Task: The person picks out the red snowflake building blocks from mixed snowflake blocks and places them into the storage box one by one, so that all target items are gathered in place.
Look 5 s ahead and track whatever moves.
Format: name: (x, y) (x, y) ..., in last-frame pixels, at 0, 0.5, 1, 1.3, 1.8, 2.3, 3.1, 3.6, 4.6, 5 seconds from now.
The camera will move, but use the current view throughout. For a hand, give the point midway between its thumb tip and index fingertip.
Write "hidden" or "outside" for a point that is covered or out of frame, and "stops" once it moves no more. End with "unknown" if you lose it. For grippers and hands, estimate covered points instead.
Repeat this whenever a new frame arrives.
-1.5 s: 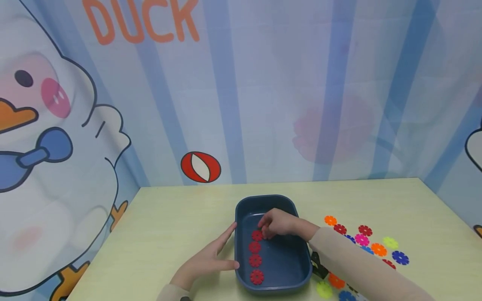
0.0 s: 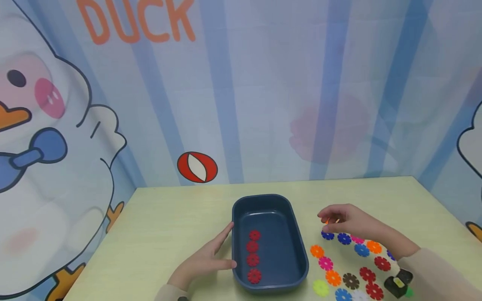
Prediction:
red snowflake block: (336, 228) (336, 228) (335, 226) (335, 227) (335, 225) (336, 225) (327, 212) (302, 220) (269, 252) (267, 262)
right hand: (313, 217) (321, 216) (323, 219) (324, 220) (324, 221) (325, 220) (317, 205) (293, 212) (262, 242) (262, 250)

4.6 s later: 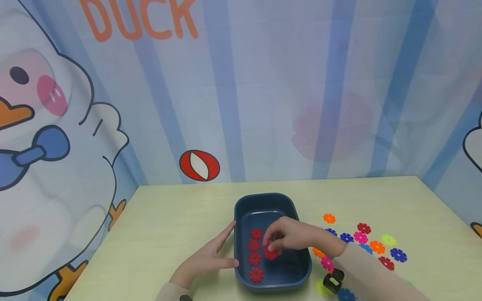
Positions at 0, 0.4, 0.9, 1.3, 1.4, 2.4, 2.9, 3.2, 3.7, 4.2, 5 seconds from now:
red snowflake block: (271, 252) (270, 261) (270, 271) stops
right hand: (264, 241) (264, 250) (265, 258) (267, 260) (267, 260) (277, 234) (309, 219) (327, 214) (343, 214) (347, 218) (351, 221)

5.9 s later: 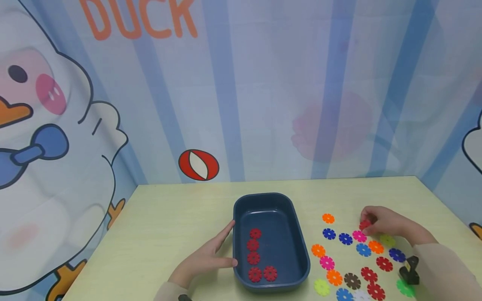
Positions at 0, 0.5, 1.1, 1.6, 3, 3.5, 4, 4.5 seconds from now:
red snowflake block: (365, 225) (363, 223) (334, 211) (310, 213) (267, 246) (266, 254) (267, 257) (267, 258)
right hand: (352, 222) (350, 216) (324, 206) (303, 208) (262, 237) (262, 243) (264, 244) (262, 239)

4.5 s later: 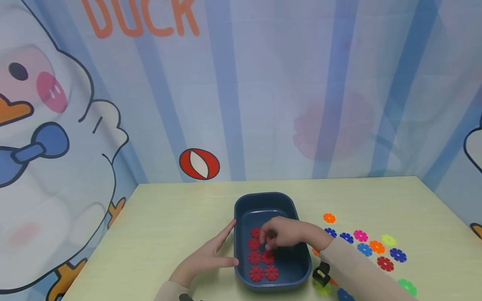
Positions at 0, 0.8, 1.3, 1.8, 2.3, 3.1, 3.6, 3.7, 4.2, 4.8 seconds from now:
red snowflake block: (385, 263) (385, 263) (385, 263) (385, 263) (385, 263) (385, 263) (384, 262) (381, 259) (352, 236) (306, 223)
right hand: (263, 239) (309, 228) (342, 237) (364, 245) (368, 251) (369, 254) (369, 251) (367, 249) (339, 228) (299, 216)

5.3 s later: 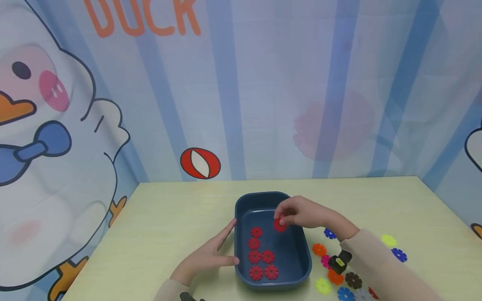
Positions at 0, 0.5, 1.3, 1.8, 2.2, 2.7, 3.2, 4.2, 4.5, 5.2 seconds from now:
red snowflake block: (280, 224) (270, 232) (267, 241) stops
right hand: (275, 217) (266, 224) (265, 230) (263, 231) (262, 229) (275, 223) (311, 240) (357, 271) (359, 278) (359, 280)

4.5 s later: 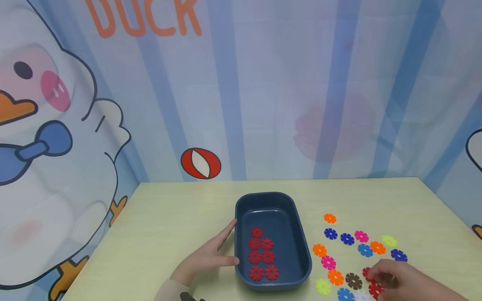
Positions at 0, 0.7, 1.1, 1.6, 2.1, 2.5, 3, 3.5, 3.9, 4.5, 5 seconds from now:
red snowflake block: (377, 290) (377, 290) (377, 290) (378, 290) (375, 286) (353, 262) (316, 238) (288, 225) (276, 226) (271, 227) (269, 230)
right hand: (359, 278) (360, 281) (361, 281) (362, 281) (362, 271) (342, 252) (309, 229) (283, 216) (272, 216) (267, 217) (266, 219)

